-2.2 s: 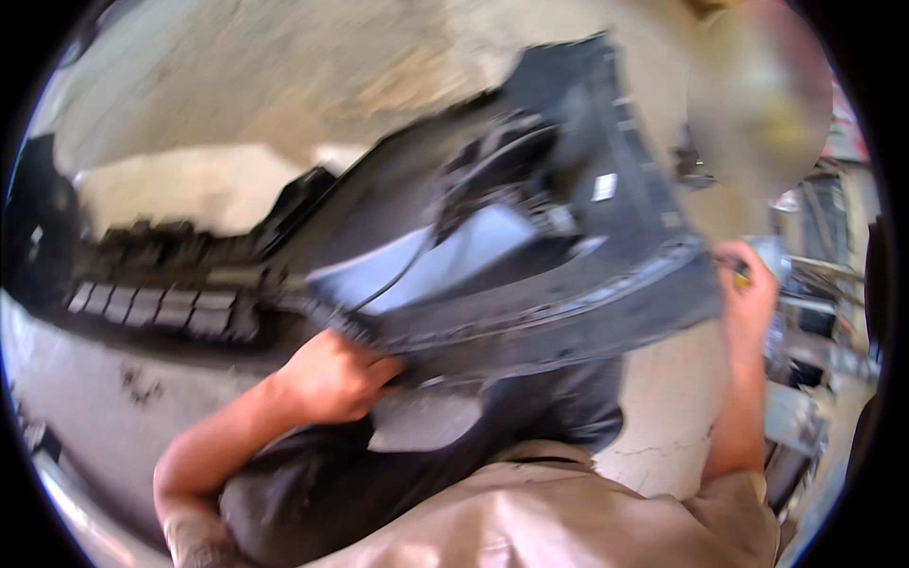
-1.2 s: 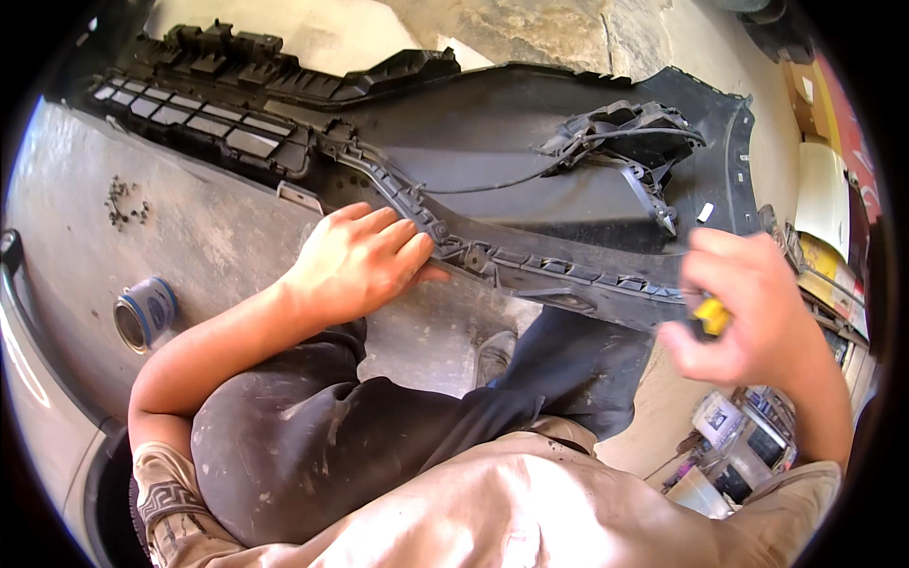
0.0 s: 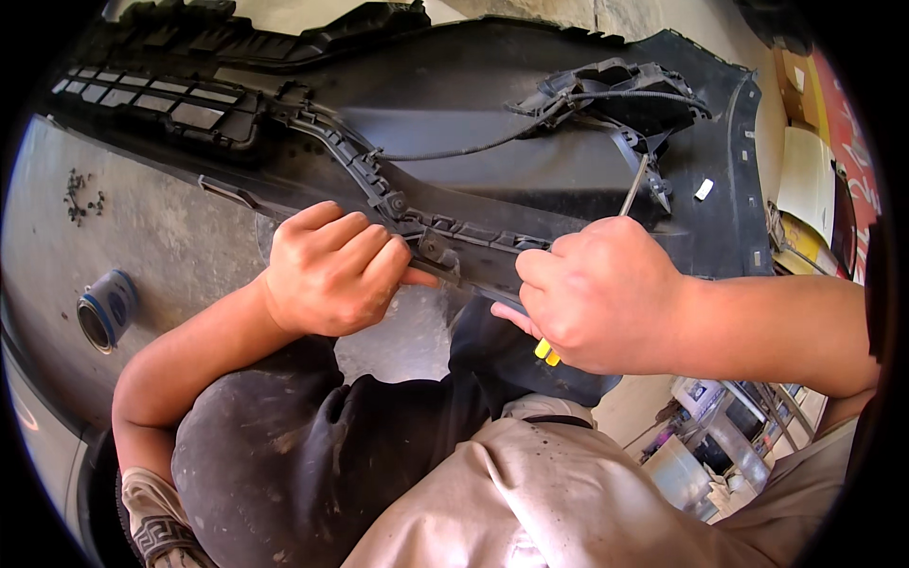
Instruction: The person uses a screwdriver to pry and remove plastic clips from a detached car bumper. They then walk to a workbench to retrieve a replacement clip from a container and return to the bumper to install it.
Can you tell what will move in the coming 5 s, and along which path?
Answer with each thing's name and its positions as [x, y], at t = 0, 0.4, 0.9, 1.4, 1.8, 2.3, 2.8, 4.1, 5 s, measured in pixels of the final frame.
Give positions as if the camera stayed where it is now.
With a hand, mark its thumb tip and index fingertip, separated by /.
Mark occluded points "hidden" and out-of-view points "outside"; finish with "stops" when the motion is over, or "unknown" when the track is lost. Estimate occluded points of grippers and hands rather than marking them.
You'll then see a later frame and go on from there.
black plastic car bumper: [440, 128] [431, 124] [395, 124] [289, 94] [235, 89] [227, 83] [236, 91] [421, 126] [401, 125]
yellow and black screwdriver: [551, 348] [564, 333] [585, 315] [586, 266] [577, 273] [571, 259] [586, 234] [530, 223] [530, 205]
left hand: [416, 268]/[367, 272] [424, 267]/[404, 244] [434, 269]/[449, 227] [468, 263]/[461, 222] [466, 255]/[462, 211] [466, 248]/[438, 232] [460, 253]/[436, 236] [431, 268]/[426, 221] [413, 263]/[371, 266]
right hand: [519, 321]/[563, 307] [523, 315]/[568, 302] [545, 309]/[597, 285] [550, 290]/[596, 275] [529, 275]/[578, 267] [526, 271]/[574, 261] [540, 256]/[555, 239] [484, 245]/[480, 232] [480, 237]/[490, 234]

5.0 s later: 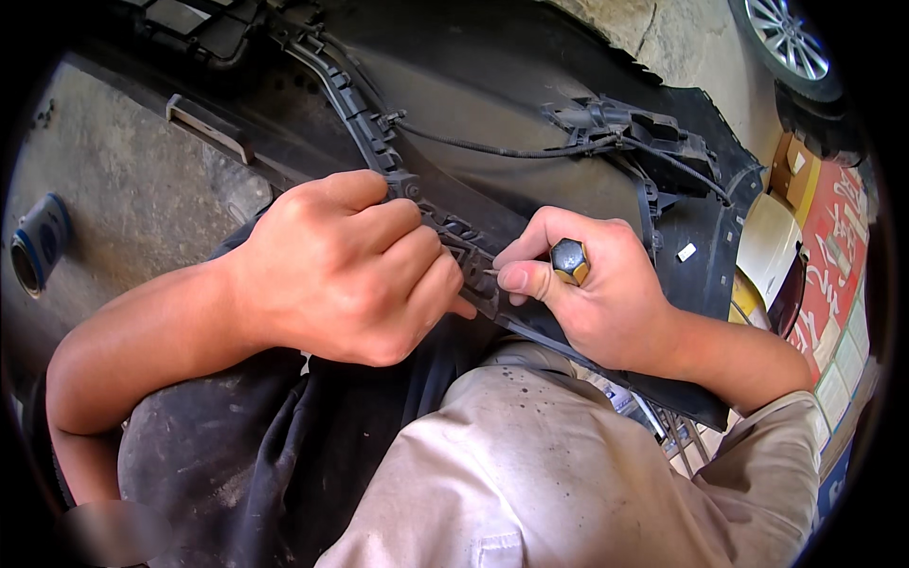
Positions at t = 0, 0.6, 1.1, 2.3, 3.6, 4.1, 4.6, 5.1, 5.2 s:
black plastic car bumper: [469, 121] [476, 124] [467, 124] [467, 118] [515, 93] stops
yellow and black screwdriver: [570, 260] [577, 257] [572, 259] [623, 240] [800, 321] [789, 337] [771, 273] [678, 345] [669, 347]
small metal screw: [489, 271] [493, 271] [491, 269] [523, 227] [566, 215] [552, 229] [561, 193] [518, 278] [515, 282]
left hand: [422, 280]/[380, 286] [432, 281]/[429, 239] [435, 286]/[424, 244] [441, 306]/[409, 272] [533, 231]/[525, 213] [526, 240]/[517, 218] [512, 210]/[538, 179] [471, 272]/[480, 263] [463, 270]/[471, 266]
right hand: [507, 275]/[516, 272] [509, 269]/[515, 270] [504, 267]/[515, 270] [537, 227]/[544, 236] [866, 347]/[807, 268] [844, 378]/[810, 302] [821, 329]/[766, 221] [725, 394]/[695, 313] [707, 397]/[686, 317]

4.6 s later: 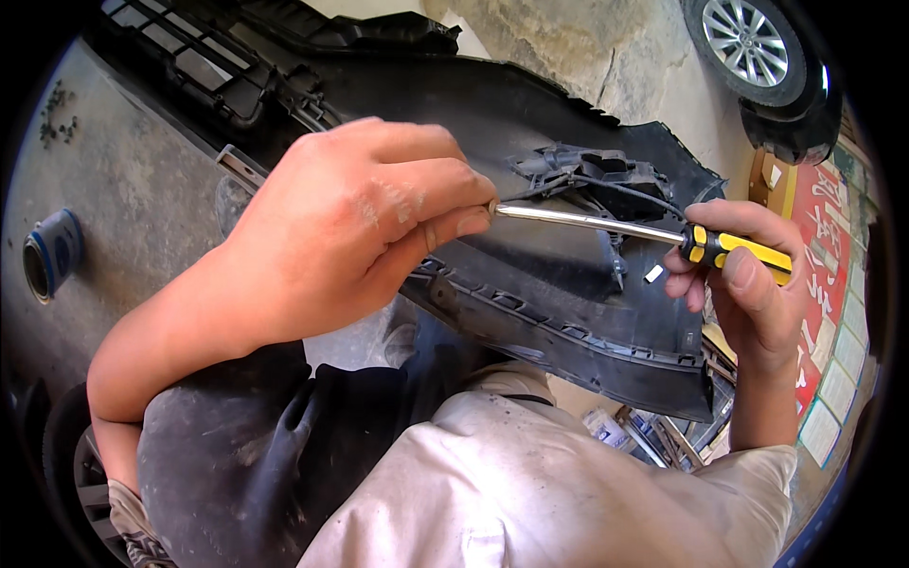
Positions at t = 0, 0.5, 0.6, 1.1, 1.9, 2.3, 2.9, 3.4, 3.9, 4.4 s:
black plastic car bumper: [476, 128] [476, 128] [476, 128] [476, 128] [445, 171] [471, 164] [469, 171] [452, 158] [396, 132] [407, 141]
yellow and black screwdriver: [685, 241] [614, 322] [608, 326] [602, 319] [591, 328] [600, 315] [561, 316] [569, 310] [567, 317] [569, 336]
small metal screw: [491, 209] [479, 290] [477, 295] [464, 287] [458, 290] [458, 280] [453, 279] [454, 281] hidden hidden
left hand: [458, 225]/[474, 201] [440, 288]/[447, 280] [434, 288]/[441, 284] [417, 261]/[419, 256] [427, 276]/[390, 289] [418, 268]/[398, 273] [411, 265]/[393, 266] [433, 261]/[409, 255] [464, 303]/[479, 299] [429, 310]/[419, 270]
right hand: [738, 266]/[680, 206] [659, 346]/[633, 299] [645, 355]/[625, 304] [625, 345]/[611, 299] [632, 366]/[554, 315] [610, 347]/[548, 303] [565, 330]/[544, 301] [559, 328]/[540, 313] [554, 326]/[534, 304] [599, 385]/[547, 328]

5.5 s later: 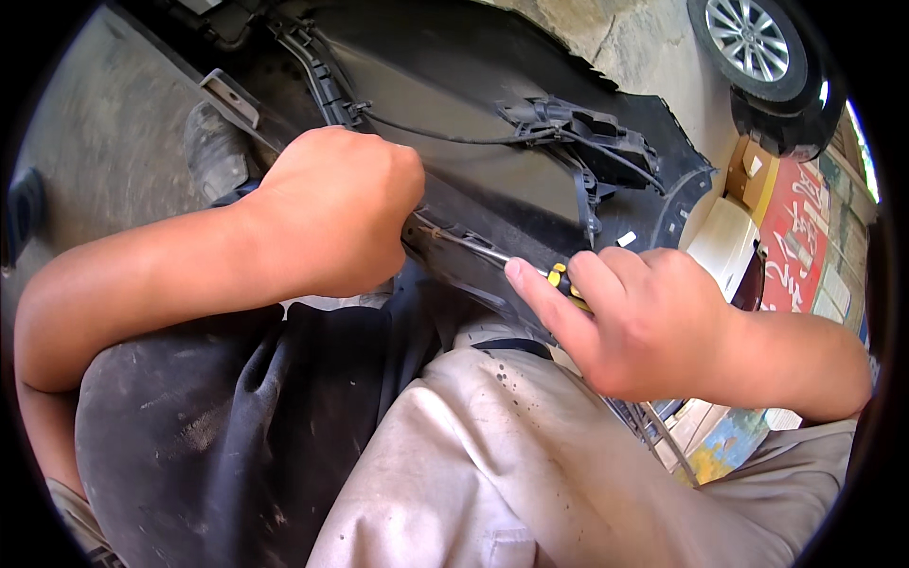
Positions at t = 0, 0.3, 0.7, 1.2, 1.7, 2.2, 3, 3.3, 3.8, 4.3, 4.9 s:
black plastic car bumper: [447, 106] [455, 107] [458, 114] [451, 99] [432, 80] [429, 106] [429, 102] [432, 102] [426, 108] [433, 103] [424, 114]
yellow and black screwdriver: [557, 277] [478, 250] [515, 262] [512, 271] [572, 282] [544, 287] [490, 273] [562, 291] [550, 275] [534, 268] [535, 282]
left hand: [363, 237]/[364, 233] [357, 228]/[360, 225] [359, 248]/[355, 222] [442, 283]/[466, 250] [440, 235]/[440, 222] [376, 212]/[361, 219] [383, 211]/[371, 213] [379, 215]/[372, 209] [378, 217]/[373, 218] [377, 208]/[370, 209] [383, 219]/[375, 218]
right hand: [585, 318]/[547, 267] [559, 301]/[515, 261] [517, 278]/[502, 263] [526, 283]/[523, 277] [604, 319]/[540, 264] [585, 323]/[531, 272] [513, 297]/[494, 276] [580, 321]/[555, 255] [585, 321]/[542, 272] [525, 291]/[515, 237] [568, 323]/[536, 290]

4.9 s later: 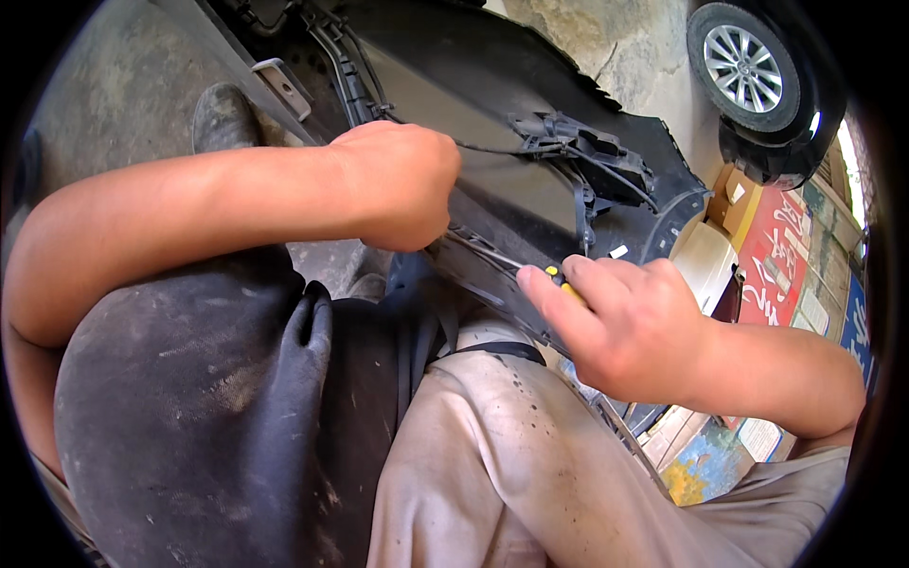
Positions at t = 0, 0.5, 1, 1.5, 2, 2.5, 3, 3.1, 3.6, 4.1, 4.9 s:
black plastic car bumper: [454, 114] [461, 107] [462, 113] [462, 106] [454, 106] outside outside outside outside [444, 70] [453, 88]
yellow and black screwdriver: [551, 275] [559, 278] [503, 262] [561, 276] [532, 271] [566, 290] [506, 249] [517, 250] [487, 234] [570, 289] [556, 287]
left hand: [405, 208]/[394, 209] [402, 200]/[390, 200] [399, 208]/[391, 206] [408, 201]/[400, 195] [389, 213]/[377, 208] [435, 202]/[415, 190] [430, 194]/[421, 181] [430, 198]/[428, 174] [417, 196]/[411, 178] [426, 201]/[418, 192] [421, 206]/[400, 203]
right hand: [579, 315]/[553, 283] [570, 311]/[550, 261] [544, 296]/[526, 259] [592, 315]/[555, 276] [529, 284]/[521, 265] [568, 330]/[559, 290] [530, 246]/[509, 255] [543, 247]/[522, 254] [523, 277]/[512, 252] [604, 327]/[566, 288] [604, 318]/[590, 285]

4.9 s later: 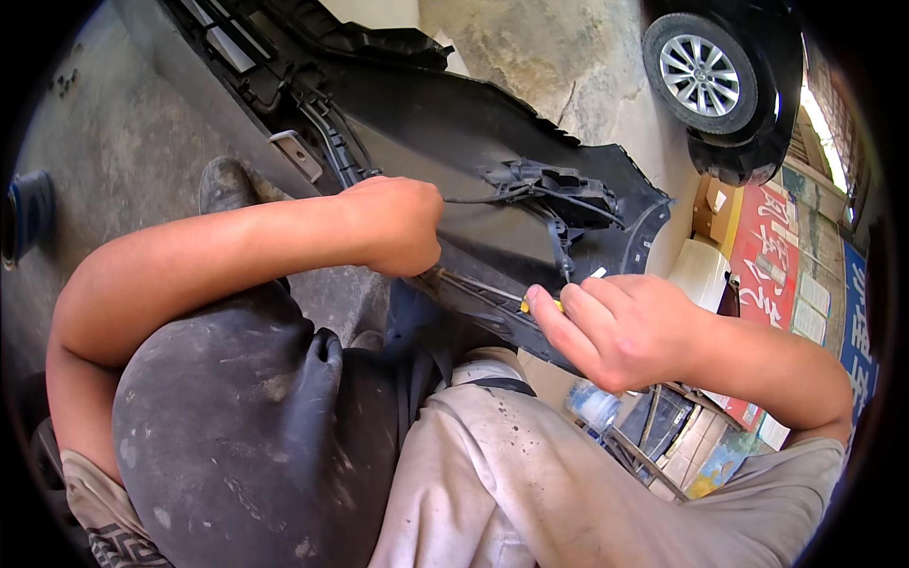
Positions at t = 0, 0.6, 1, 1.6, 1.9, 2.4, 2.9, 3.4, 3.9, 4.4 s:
black plastic car bumper: [426, 149] [431, 153] [424, 162] [431, 166] [424, 165] [430, 165] [429, 163] [427, 168] [427, 162] [435, 163]
yellow and black screwdriver: [525, 302] [532, 288] [503, 303] [535, 301] [496, 296] [486, 291] [524, 290] [507, 303] [489, 286] [499, 289]
left hand: [408, 251]/[391, 250] [404, 248]/[395, 246] [388, 258]/[382, 256] [398, 254]/[390, 254] [391, 252]/[382, 252] [401, 251]/[393, 252] [409, 251]/[399, 246] [400, 255]/[391, 252] [408, 253]/[397, 250] [412, 252]/[402, 250]
right hand: [573, 324]/[553, 295] [581, 305]/[548, 273] [504, 319]/[507, 309] [567, 323]/[527, 290] [498, 322]/[495, 293] [539, 325]/[507, 289] [566, 320]/[534, 277] [517, 298]/[504, 287] [526, 307]/[498, 273] [528, 310]/[522, 292]

